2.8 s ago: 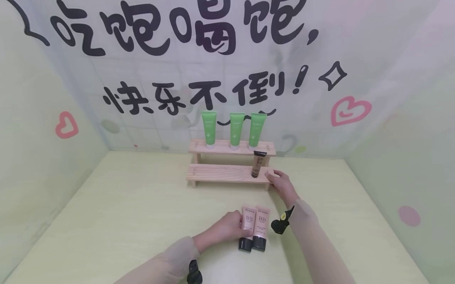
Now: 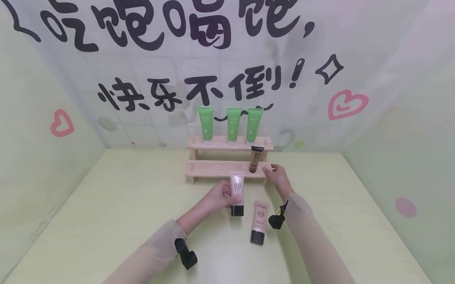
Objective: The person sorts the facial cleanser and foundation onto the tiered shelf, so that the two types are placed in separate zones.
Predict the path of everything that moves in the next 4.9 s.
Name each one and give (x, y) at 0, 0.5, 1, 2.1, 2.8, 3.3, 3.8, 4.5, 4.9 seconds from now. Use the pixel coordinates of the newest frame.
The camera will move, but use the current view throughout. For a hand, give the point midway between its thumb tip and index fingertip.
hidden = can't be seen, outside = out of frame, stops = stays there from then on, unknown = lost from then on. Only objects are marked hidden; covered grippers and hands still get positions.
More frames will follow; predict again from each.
pink BB cream tube with black cap: (237, 193) (235, 177) (233, 161) (230, 156) stops
left hand: (239, 196) (236, 180) (234, 162) (230, 159) (229, 162) (227, 163) (221, 167) (243, 191) (253, 204)

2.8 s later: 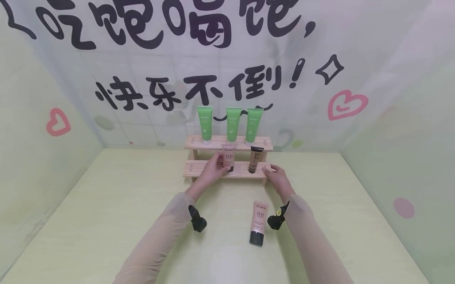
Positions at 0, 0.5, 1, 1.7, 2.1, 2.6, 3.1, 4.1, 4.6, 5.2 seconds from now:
pink BB cream tube with black cap: (259, 222) (259, 222) (259, 222) (259, 222) (259, 222) (259, 222) (260, 223) (250, 220) (226, 192) (213, 173)
left hand: (229, 162) (226, 163) (221, 167) (243, 192) (253, 204) (259, 219) (262, 226) (251, 220) (226, 191) (213, 173)

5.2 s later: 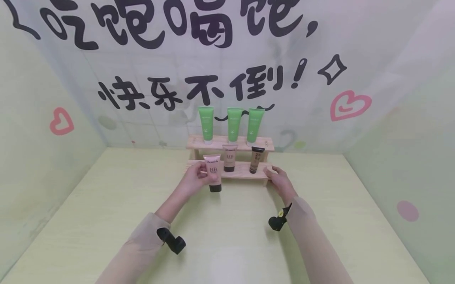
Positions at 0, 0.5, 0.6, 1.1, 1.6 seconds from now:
pink BB cream tube with black cap: (214, 173) (205, 162) (205, 160) stops
left hand: (214, 172) (206, 161) (205, 159) stops

